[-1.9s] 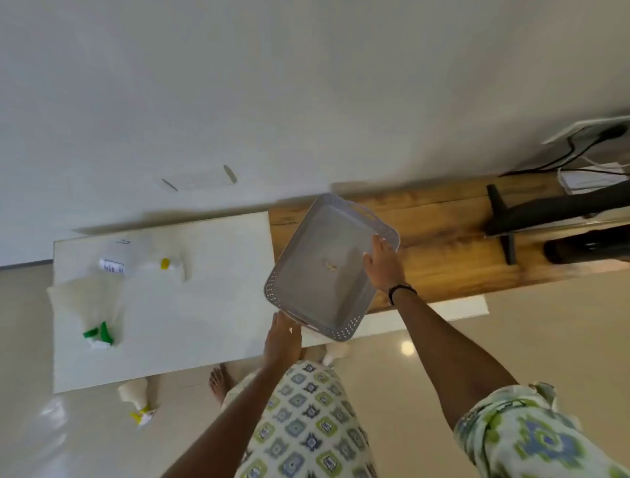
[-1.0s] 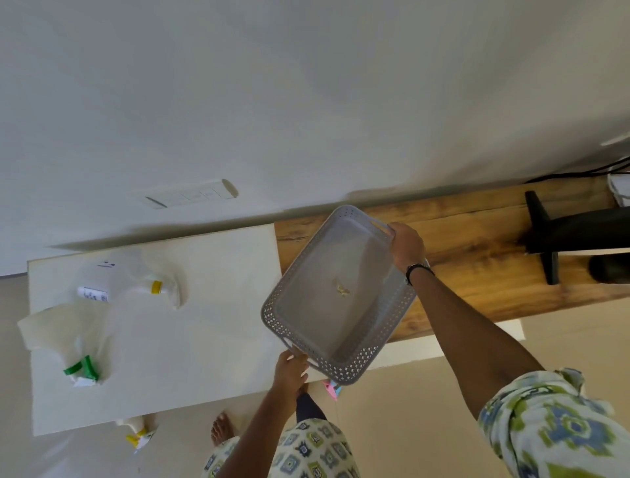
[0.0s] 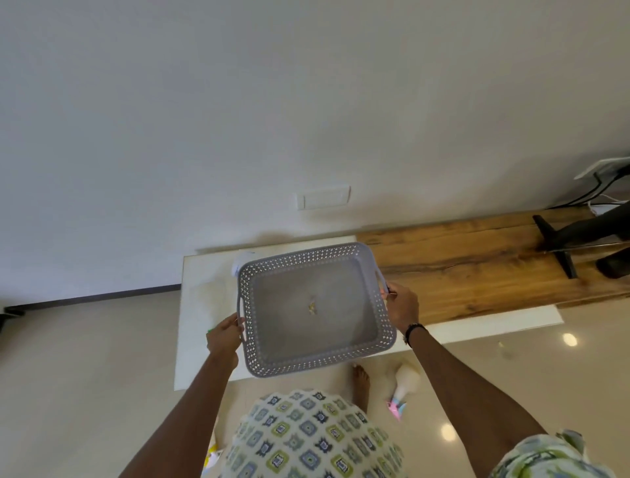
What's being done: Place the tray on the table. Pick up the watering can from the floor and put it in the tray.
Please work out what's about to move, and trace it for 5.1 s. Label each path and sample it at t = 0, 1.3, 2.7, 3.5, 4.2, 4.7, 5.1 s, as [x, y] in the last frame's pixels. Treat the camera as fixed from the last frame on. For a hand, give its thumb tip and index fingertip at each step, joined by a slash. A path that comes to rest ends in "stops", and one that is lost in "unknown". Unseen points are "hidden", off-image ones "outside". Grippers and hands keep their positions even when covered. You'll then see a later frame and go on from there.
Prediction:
gray perforated plastic tray: [315, 309] [294, 340] [299, 299] stops
spray bottle with blue label and yellow collar: [244, 261] [244, 261] [244, 261] [247, 251] [245, 245] [302, 255] [328, 276]
left hand: [242, 331]/[240, 319] [226, 351]/[226, 349] [239, 307]/[238, 304] [268, 251]/[268, 241] [258, 247]/[260, 238] [300, 253]/[299, 242] [327, 271]/[328, 259]
right hand: [389, 296]/[382, 302] [351, 327]/[351, 323] [353, 291]/[352, 288] [283, 298]/[286, 276] [280, 289]/[286, 269] [285, 270]/[305, 246] [315, 283]/[335, 262]

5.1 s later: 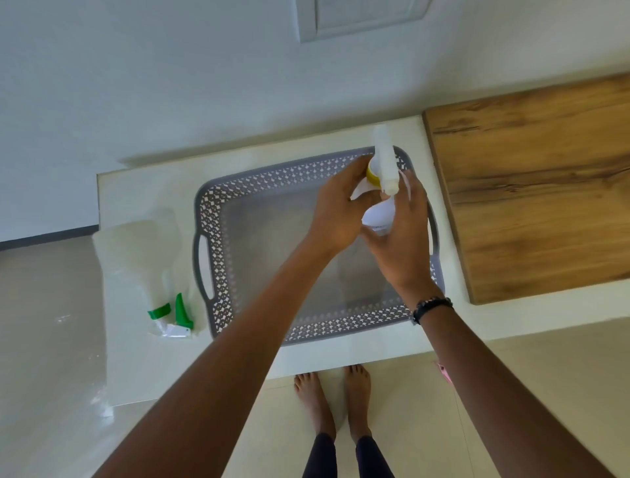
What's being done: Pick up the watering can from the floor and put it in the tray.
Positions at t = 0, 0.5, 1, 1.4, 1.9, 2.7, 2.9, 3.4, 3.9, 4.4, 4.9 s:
spray bottle with blue label and yellow collar: [379, 200] [386, 202] [382, 187] stops
spray bottle with green trigger: [140, 264] [140, 264] [140, 264] [140, 264] [140, 264] [151, 209] [203, 212] [319, 217] [319, 206] [329, 199] [329, 199]
left hand: [383, 190]/[384, 163] [392, 185]/[389, 163] [344, 224]/[340, 194] [200, 299]/[204, 282] [106, 282]/[86, 268] [88, 253]/[122, 226] [138, 218]/[179, 219] [306, 205]/[313, 221] [317, 179]/[313, 199] [293, 206]/[297, 210] [262, 321]/[280, 317]
right hand: [353, 217]/[398, 168] [363, 217]/[398, 169] [385, 234]/[421, 187] [292, 276]/[277, 245] [130, 290]/[127, 216] [117, 215]/[164, 179] [194, 220]/[213, 192] [307, 246]/[330, 202] [320, 223]/[337, 191] [333, 223]/[345, 194] [333, 318]/[326, 298]

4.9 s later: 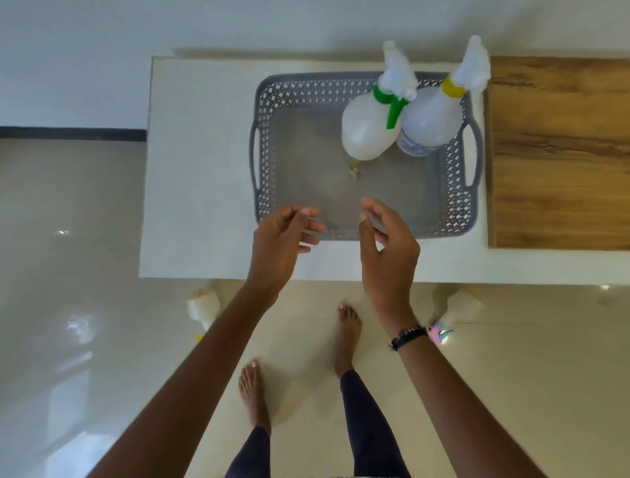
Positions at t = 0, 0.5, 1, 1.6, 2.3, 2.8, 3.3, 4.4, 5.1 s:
spray bottle with yellow trigger and blue nozzle: [204, 309] [204, 309] [204, 309] [206, 310] [177, 350] [170, 300] [297, 152] [297, 127] [293, 124]
left hand: [302, 211]/[317, 213] [151, 359]/[166, 356] [170, 369]/[174, 363] [212, 331]/[208, 331] [157, 361]/[163, 364] [106, 318]/[145, 321] [268, 163]/[258, 132] [292, 155]/[272, 127] [422, 350]/[428, 338]
right hand: [369, 218]/[365, 200] [209, 345]/[203, 335] [208, 354]/[210, 341] [221, 340]/[214, 336] [177, 385]/[183, 347] [107, 357]/[161, 292] [263, 187]/[300, 136] [321, 168]/[328, 123] [462, 360]/[458, 341]

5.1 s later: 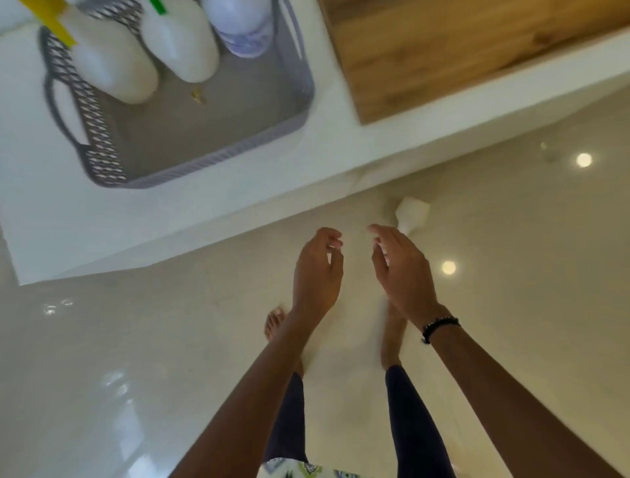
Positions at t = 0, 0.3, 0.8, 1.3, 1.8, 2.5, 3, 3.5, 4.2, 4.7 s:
spray bottle with pink head and blue trigger: [411, 217] [411, 217] [412, 219] [419, 231] [444, 209] [287, 82] [272, 80] [279, 81] stops
left hand: [334, 247]/[338, 234] [388, 253]/[388, 247] [411, 238]/[401, 230] [408, 249]/[403, 246] [434, 229]/[427, 246] [280, 66]/[278, 105] [250, 92]/[246, 78] [263, 91]/[255, 63] [245, 106]/[239, 85] [402, 347]/[408, 334]
right hand: [378, 244]/[369, 227] [431, 255]/[428, 233] [406, 226]/[423, 202] [414, 234]/[433, 213] [451, 205]/[463, 174] [274, 118]/[286, 42] [243, 109]/[281, 57] [273, 93]/[299, 60] [291, 109]/[302, 69] [429, 348]/[422, 332]

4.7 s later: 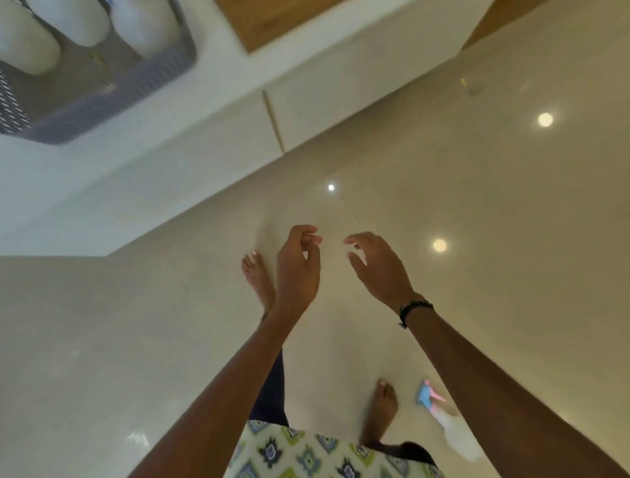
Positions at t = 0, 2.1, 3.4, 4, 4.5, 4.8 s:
spray bottle with blue head and pink trigger: [455, 430] [436, 418] [136, 142] [77, 52] [107, 60] [109, 57]
left hand: [313, 242]/[318, 231] [454, 444]/[448, 439] [114, 127]/[104, 99] [57, 24]/outside [104, 47]/[91, 36] [111, 58]/[93, 37]
right hand: [353, 251]/[345, 239] [444, 460]/[459, 425] [97, 194]/[113, 110] [55, 47]/[57, 1] [83, 47]/[96, 19] [91, 51]/[104, 23]

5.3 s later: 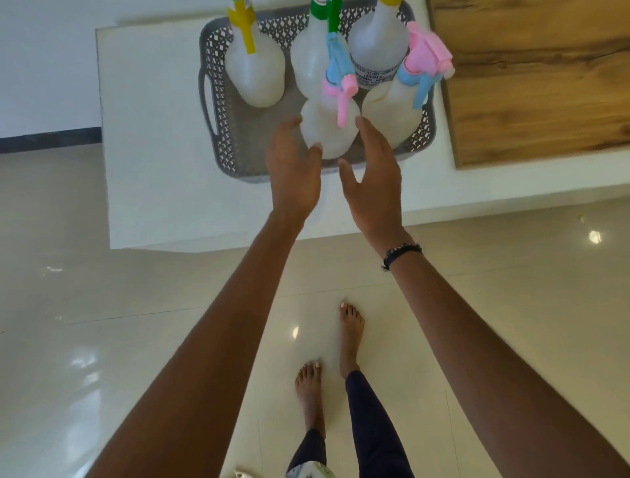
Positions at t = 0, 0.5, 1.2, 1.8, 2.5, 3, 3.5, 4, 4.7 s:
spray bottle with yellow nozzle and red sticker: [242, 474] [242, 474] [242, 474] [242, 474] outside outside outside [309, 425] [267, 134]
left hand: [317, 149]/[302, 122] [268, 352]/[273, 335] outside outside outside outside outside outside [272, 167]/[263, 117]
right hand: [345, 160]/[364, 121] [291, 351]/[293, 318] outside outside outside outside outside outside [249, 153]/[277, 105]

